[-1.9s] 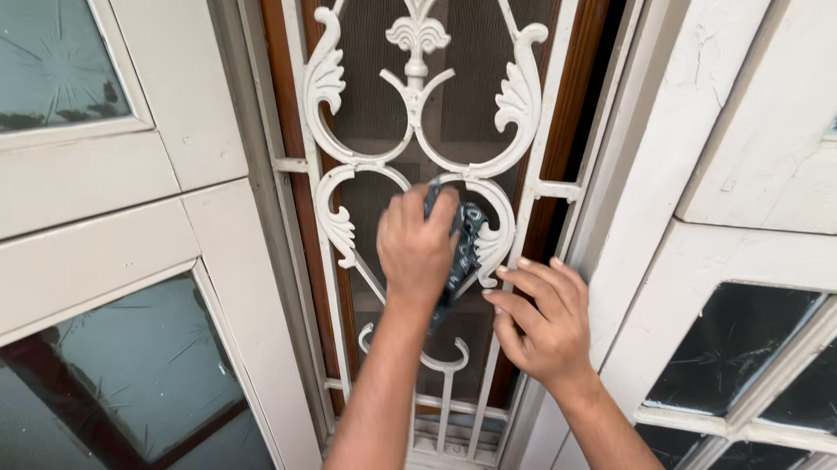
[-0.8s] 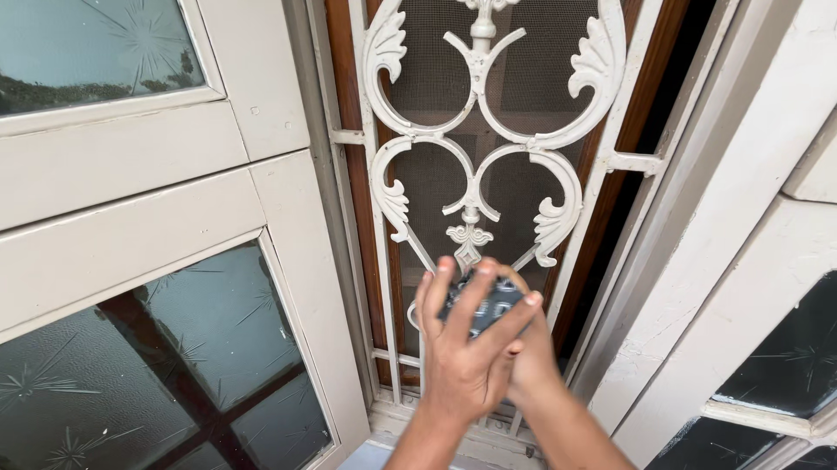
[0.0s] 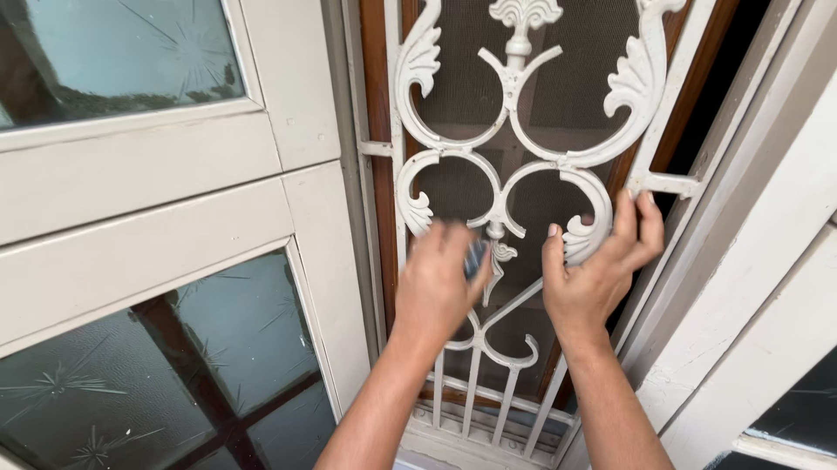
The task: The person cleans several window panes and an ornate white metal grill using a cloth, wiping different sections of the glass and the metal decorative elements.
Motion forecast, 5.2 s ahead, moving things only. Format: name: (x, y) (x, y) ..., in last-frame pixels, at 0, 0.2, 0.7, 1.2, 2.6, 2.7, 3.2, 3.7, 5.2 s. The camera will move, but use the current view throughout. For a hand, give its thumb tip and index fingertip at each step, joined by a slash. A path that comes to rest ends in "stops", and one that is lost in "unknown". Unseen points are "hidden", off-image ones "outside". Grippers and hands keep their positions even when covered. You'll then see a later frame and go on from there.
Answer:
dark blue patterned cloth: (473, 258) (489, 189) (427, 242) (451, 278) (432, 333) (456, 339) (503, 324) (467, 306) (410, 249)
left hand: (488, 262)/(471, 238) (518, 201)/(491, 177) (448, 276)/(434, 253) (468, 305)/(455, 274) (432, 363)/(426, 328) (445, 366)/(467, 334) (494, 356)/(496, 330) (477, 337)/(471, 311) (432, 273)/(427, 240)
right hand: (556, 227)/(625, 189) (554, 227)/(636, 194) (554, 234)/(623, 195) (561, 240)/(618, 198) (604, 236)/(596, 229) (602, 236)/(592, 228) (605, 235)/(599, 225) (603, 238)/(598, 229) (598, 236)/(594, 227)

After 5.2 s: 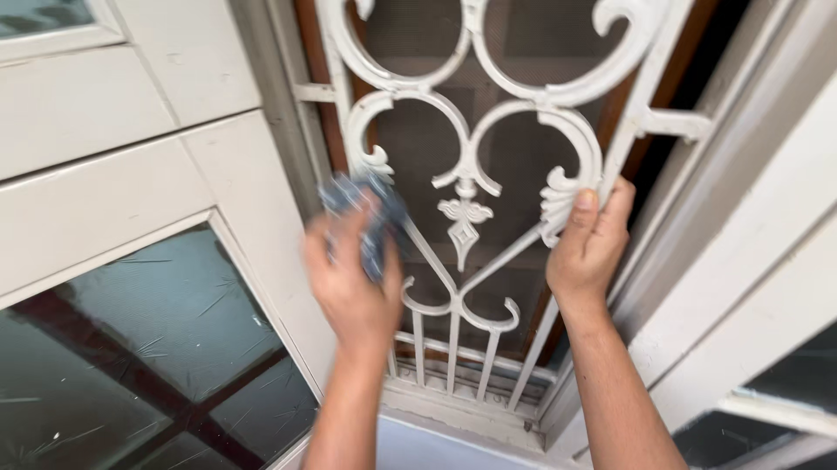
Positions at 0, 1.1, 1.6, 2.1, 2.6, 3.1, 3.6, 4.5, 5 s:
dark blue patterned cloth: (366, 219) (401, 125) (557, 32) (823, 62) outside outside outside (325, 29) outside
left hand: (395, 245)/(385, 207) (412, 157)/(395, 92) (568, 90)/(544, 2) (689, 101)/(810, 0) outside outside outside (333, 98)/outside outside
right hand: (588, 194)/(583, 180) (589, 195)/(584, 183) (590, 199)/(587, 184) (575, 199)/(601, 169) (658, 337)/(685, 290) outside outside outside outside/(823, 26)

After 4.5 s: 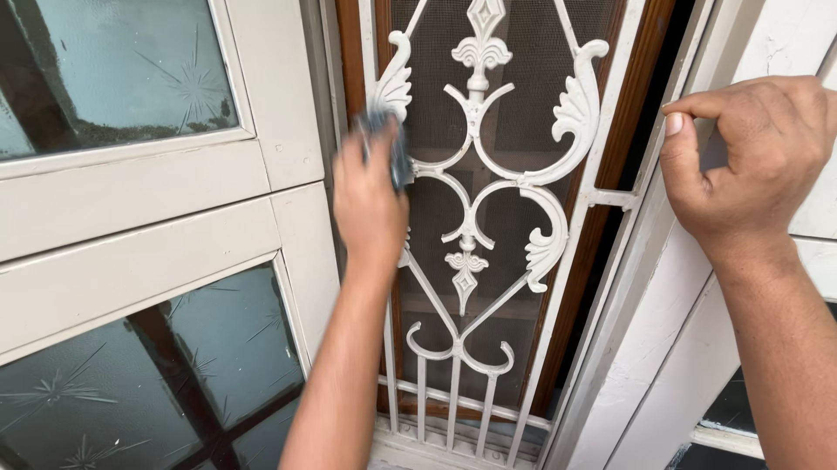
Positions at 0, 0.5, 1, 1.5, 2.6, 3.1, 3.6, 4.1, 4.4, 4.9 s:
dark blue patterned cloth: (387, 146) (387, 58) (411, 173) (576, 254) outside (807, 350) (815, 350) (832, 346) (746, 448) outside
left hand: (386, 186)/(395, 130) (380, 98)/(376, 30) (410, 205)/(402, 153) (610, 299)/(626, 267) outside (689, 389)/(637, 313) (703, 384)/(602, 296) (691, 382)/(598, 297) (688, 383)/(597, 299) (683, 380)/(595, 295)
right hand: (698, 130)/(689, 137) (671, 156)/(665, 156) (508, 344)/(509, 327) (579, 377)/(590, 359) outside (799, 397)/outside (793, 379)/outside (817, 382)/outside (768, 443)/(786, 433) outside

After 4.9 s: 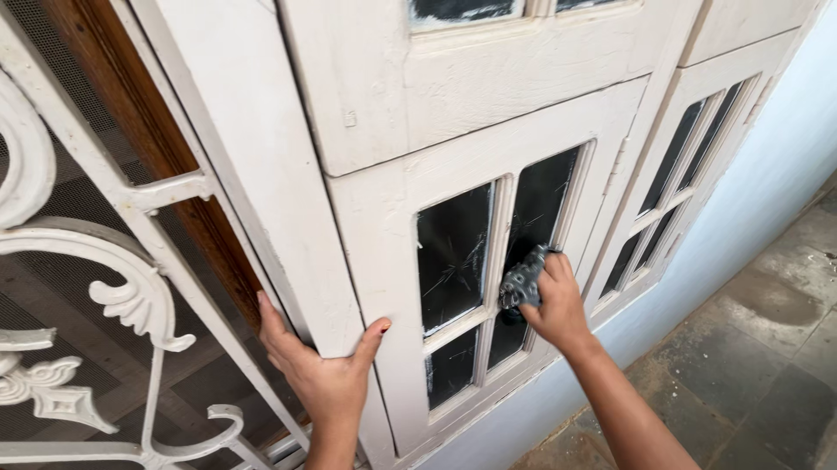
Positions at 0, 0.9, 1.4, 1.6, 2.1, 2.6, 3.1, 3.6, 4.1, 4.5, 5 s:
dark blue patterned cloth: (523, 281) (453, 359) (453, 361) (447, 415) (439, 263) (444, 379) (469, 377) (502, 338) (553, 208) (532, 245) (403, 232)
right hand: (528, 285)/(529, 261) (461, 391)/(453, 374) (458, 372)/(455, 363) (457, 406)/(452, 396) (430, 303)/(438, 274) (455, 401)/(452, 379) (478, 379)/(465, 373) (518, 337)/(514, 320) (565, 259)/(566, 230) (544, 271)/(537, 249) (432, 271)/(443, 255)

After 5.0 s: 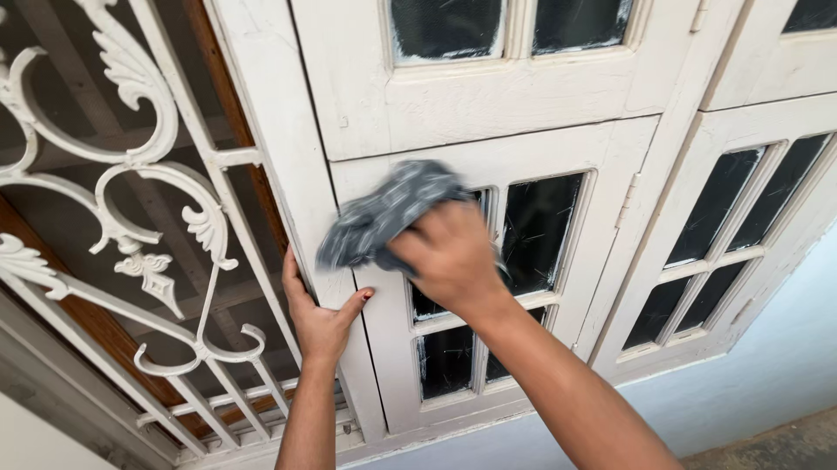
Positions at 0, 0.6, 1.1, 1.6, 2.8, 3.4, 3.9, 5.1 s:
dark blue patterned cloth: (390, 215) (512, 121) (599, 189) (550, 315) (439, 302) (430, 342) (465, 450) outside
white four-pane window shutter: (490, 277) (490, 277) (490, 277) (490, 277) (488, 299) (486, 318) (499, 338) outside
tall white glazed window shutter: (504, 68) (504, 68) (504, 68) (504, 68) (495, 101) (493, 125) (520, 145) (394, 258)
left hand: (376, 291)/(293, 248) (351, 286)/(285, 251) (362, 286)/(290, 247) (407, 216)/(352, 168) (342, 169)/(308, 114) (370, 169)/(335, 126) (483, 254)/(402, 139) (276, 438)/(291, 312)
right hand: (409, 253)/(415, 239) (490, 161)/(499, 139) (589, 181)/(607, 160) (559, 288)/(569, 272) (410, 235)/(390, 171) (408, 260)/(408, 182) (443, 378)/(465, 317) outside

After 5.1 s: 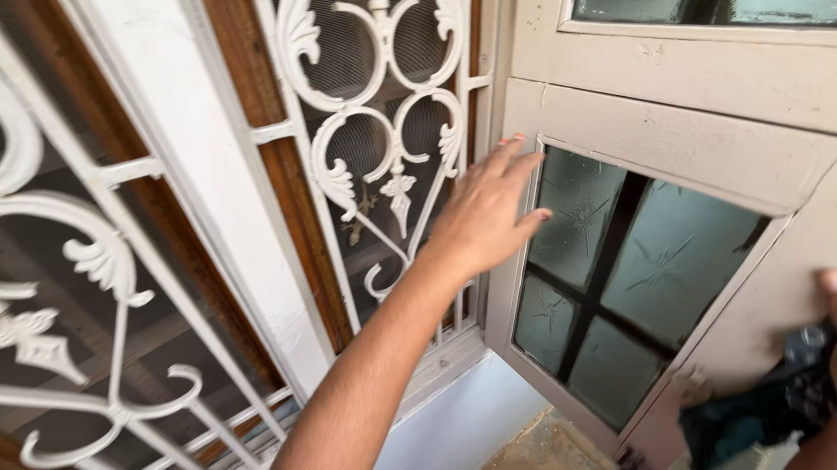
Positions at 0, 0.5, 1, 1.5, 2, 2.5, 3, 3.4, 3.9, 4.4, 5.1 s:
dark blue patterned cloth: (772, 398) (669, 257) (621, 224) (553, 201) (530, 259) (527, 253) (512, 270) (496, 179) (509, 172) (519, 169) (509, 167)
white four-pane window shutter: (621, 274) (592, 237) (563, 217) (531, 168) stops
tall white glazed window shutter: (680, 52) (630, 48) (572, 68) (531, 49) stops
left hand: (558, 211)/(547, 147) (528, 176)/(550, 96) (531, 178)/(543, 102) (499, 192)/(443, 164) (480, 215)/(443, 186) (486, 278)/(457, 255) (514, 284)/(504, 265) (467, 215)/(447, 179) (470, 201)/(442, 172) (468, 202)/(437, 178) (471, 185)/(444, 165)
right hand: (781, 295)/(821, 282) (687, 189)/(731, 180) (627, 161)/(653, 149) (573, 180)/(580, 178) (524, 259)/(545, 244) (496, 265)/(512, 257) (523, 275)/(521, 252) (488, 193)/(496, 186) (497, 182)/(509, 169) (493, 194)/(510, 178) (489, 185)/(504, 168)

